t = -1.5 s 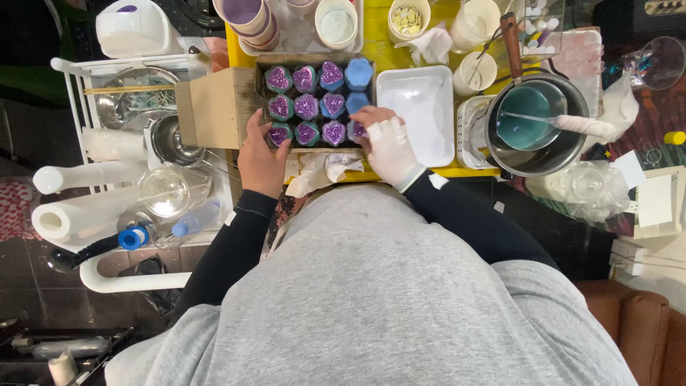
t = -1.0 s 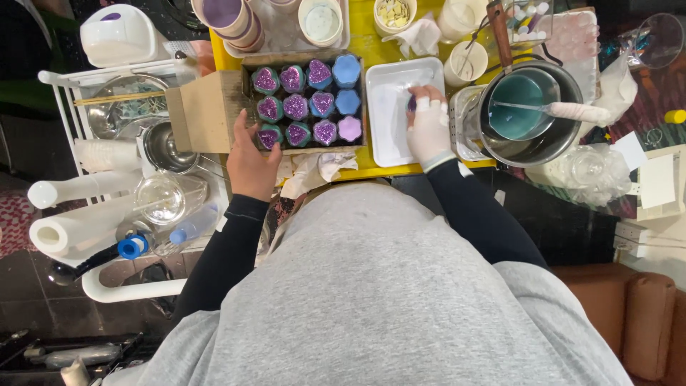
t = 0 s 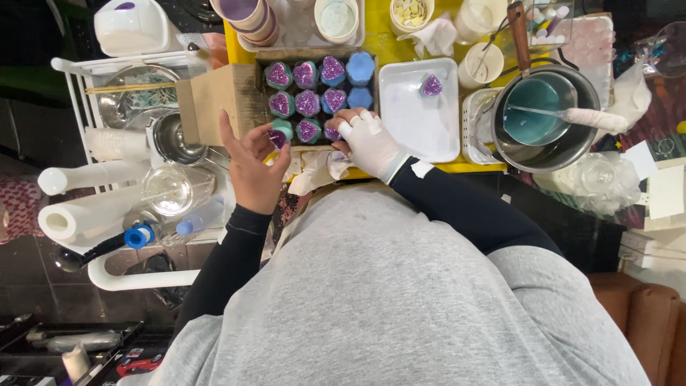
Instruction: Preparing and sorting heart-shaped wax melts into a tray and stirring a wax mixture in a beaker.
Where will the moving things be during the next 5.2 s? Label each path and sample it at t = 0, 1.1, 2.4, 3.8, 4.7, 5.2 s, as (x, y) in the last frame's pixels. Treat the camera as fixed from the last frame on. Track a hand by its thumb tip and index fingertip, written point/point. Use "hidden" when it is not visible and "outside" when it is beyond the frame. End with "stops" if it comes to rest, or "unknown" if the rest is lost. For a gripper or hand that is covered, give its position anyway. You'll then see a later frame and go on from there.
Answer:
white rectangular tray: (419, 112) (419, 112) (403, 120) (401, 115) (424, 106) (424, 106)
purple glitter wax heart: (278, 138) hidden (401, 95) (431, 80) stops
purple glitter wax heart: (333, 132) (417, 128) (445, 99) stops
purple glitter wax heart: (308, 131) (308, 131) (308, 131) (308, 131) (285, 119) (288, 119)
left hand: (286, 147)/(219, 111) (401, 121)/(423, 78) (384, 99)/(397, 58) (397, 112)/(400, 65) (296, 173)/(295, 157) (292, 173)/(290, 158)
right hand: (337, 146)/(329, 126) (412, 139)/(415, 123) (398, 174)/(407, 161) (401, 173)/(405, 159) (315, 122)/(296, 110) (317, 126)/(296, 106)

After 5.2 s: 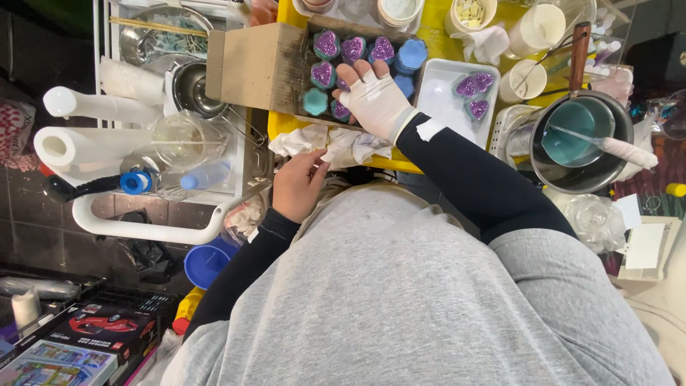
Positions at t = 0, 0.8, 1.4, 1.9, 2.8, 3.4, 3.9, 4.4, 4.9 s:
purple glitter wax heart: (341, 109) (472, 140) (512, 117) (517, 91) stops
purple glitter wax heart: (323, 74) (323, 74) (362, 93) (368, 91) (450, 103) (508, 112) stops
purple glitter wax heart: (363, 97) (363, 97) (363, 97) (363, 97) (363, 97) (363, 97) (395, 91) (398, 109) (383, 137)
left hand: (326, 165)/(325, 150) (343, 100)/(313, 60) (349, 101)/(322, 61) (350, 101)/(309, 60) (461, 100)/(481, 73) (376, 114)/(365, 80) (375, 101)/(366, 67) (373, 118)/(343, 79) (357, 146)/(327, 114)
right hand: (354, 119)/(336, 94) (433, 150)/(446, 123) (458, 123)/(474, 98) (466, 115)/(470, 105) (479, 170)/(478, 164) (466, 166)/(464, 160) (462, 165)/(460, 159) (417, 120)/(426, 98) (401, 97)/(411, 79)

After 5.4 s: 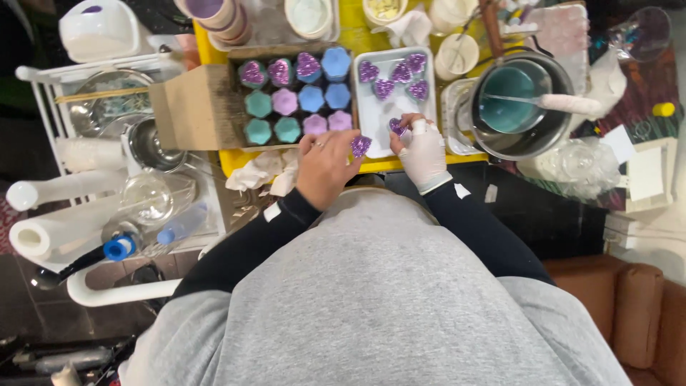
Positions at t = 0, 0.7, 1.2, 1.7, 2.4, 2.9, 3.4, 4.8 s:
purple glitter wax heart: (360, 145) (410, 105) (373, 93) stops
purple glitter wax heart: (397, 127) (382, 119) (363, 109) stops
purple glitter wax heart: (252, 73) (252, 73) (252, 73) (250, 80) (345, 132) (365, 124) (393, 111) (393, 111)
purple glitter wax heart: (280, 72) (280, 72) (280, 72) (280, 72) (280, 72) (280, 72) (280, 72) (273, 90)
left hand: (360, 158)/(355, 131) (370, 124)/(377, 109) (266, 101)/(235, 61) (267, 93)/(249, 66) (348, 148)/(342, 114) (364, 129)/(367, 106) (275, 106)/(246, 81) (281, 94)/(271, 77)
right hand: (393, 136)/(404, 124) (405, 133)/(405, 130) (333, 141)/(337, 131) (343, 151)/(345, 140) (383, 158)/(386, 155) (388, 161)/(390, 157) stops

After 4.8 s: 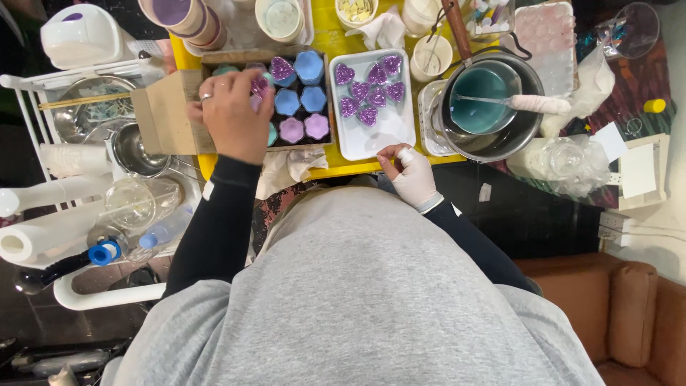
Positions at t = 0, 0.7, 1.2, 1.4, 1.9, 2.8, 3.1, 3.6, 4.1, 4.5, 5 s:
purple glitter wax heart: (258, 88) (343, 128) (318, 149) stops
purple glitter wax heart: (281, 69) (281, 69) (276, 65) (271, 64) (257, 72) (356, 152) (352, 152) (343, 164) (342, 170) stops
left hand: (268, 91)/(256, 74) (350, 140)/(339, 115) (285, 86)/(263, 60) (289, 76)/(265, 51) (278, 78)/(250, 52) (352, 163)/(345, 124) (344, 165)/(346, 136) (337, 177)/(317, 153) (335, 179)/(326, 162) (339, 183)/(334, 167) (338, 182)/(343, 161)
right hand: (380, 160)/(382, 156) (385, 157)/(387, 154) (383, 161)/(385, 157) (383, 165)/(386, 161) (388, 164)/(390, 161) (378, 168)/(381, 158) (358, 186)/(363, 146) (351, 181)/(347, 151) (367, 169)/(364, 142) (353, 170)/(358, 122) (353, 154)/(348, 127)

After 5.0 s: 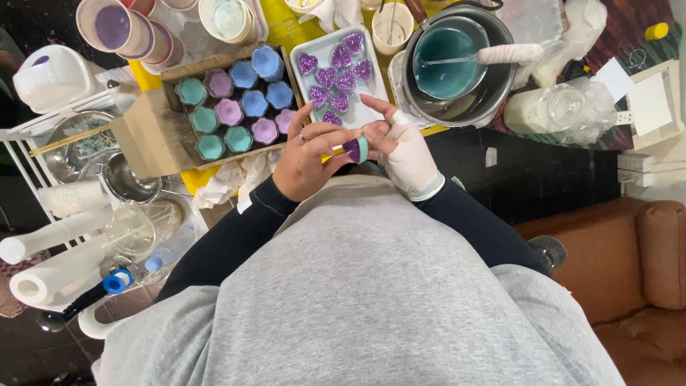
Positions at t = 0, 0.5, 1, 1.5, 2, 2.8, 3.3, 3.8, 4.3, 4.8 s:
purple glitter wax heart: (356, 149) (342, 148) (336, 141) (349, 149) (347, 145) (342, 111) (372, 53) stops
crumpled white tissue: (234, 179) (234, 179) (234, 179) (234, 179) (234, 179) (234, 179) (216, 130) (219, 88) (238, 117) (250, 138)
left hand: (351, 159)/(357, 136) (340, 161)/(329, 143) (335, 156)/(305, 146) (342, 157)/(317, 148) (346, 158)/(317, 144) (342, 122)/(337, 103) (275, 126)/(262, 116) (240, 107)/(250, 95) (230, 126)/(236, 119) (228, 142)/(231, 131)
right hand: (368, 128)/(364, 98) (409, 146)/(375, 98) (381, 189)/(361, 134) (371, 189)/(377, 120) (374, 198)/(380, 146) (391, 175)/(385, 167) (357, 143)/(355, 128) (295, 108)/(266, 99) (288, 119)/(289, 113) (331, 117)/(333, 113)

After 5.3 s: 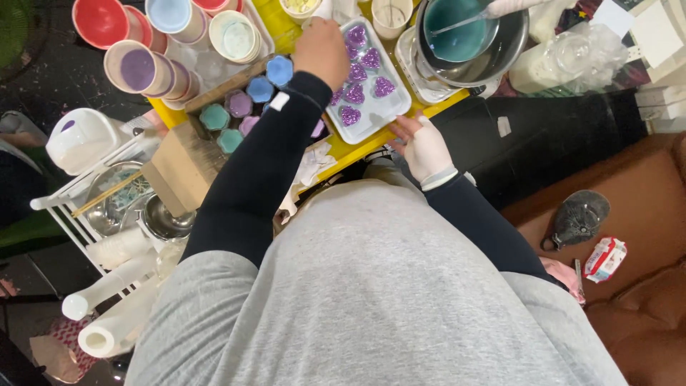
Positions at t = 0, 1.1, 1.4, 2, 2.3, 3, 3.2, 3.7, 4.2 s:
white rectangular tray: (362, 81) (392, 111) (417, 172) (518, 332) (575, 256) outside outside outside outside
purple glitter wax heart: (383, 87) (383, 87) (383, 87) (383, 87) (383, 87) (383, 87) (383, 87) (677, 82) hidden
left hand: (335, 46)/(330, 35) (335, 72)/(337, 69) (345, 128)/(359, 111) (397, 310)/(365, 264) (475, 286)/(451, 190) (566, 62)/(628, 29) (604, 20)/outside outside outside
right hand: (403, 117)/(402, 102) (414, 150)/(422, 113) (454, 205)/(455, 143) (577, 313)/(544, 221) (634, 296)/(640, 200) outside outside outside outside

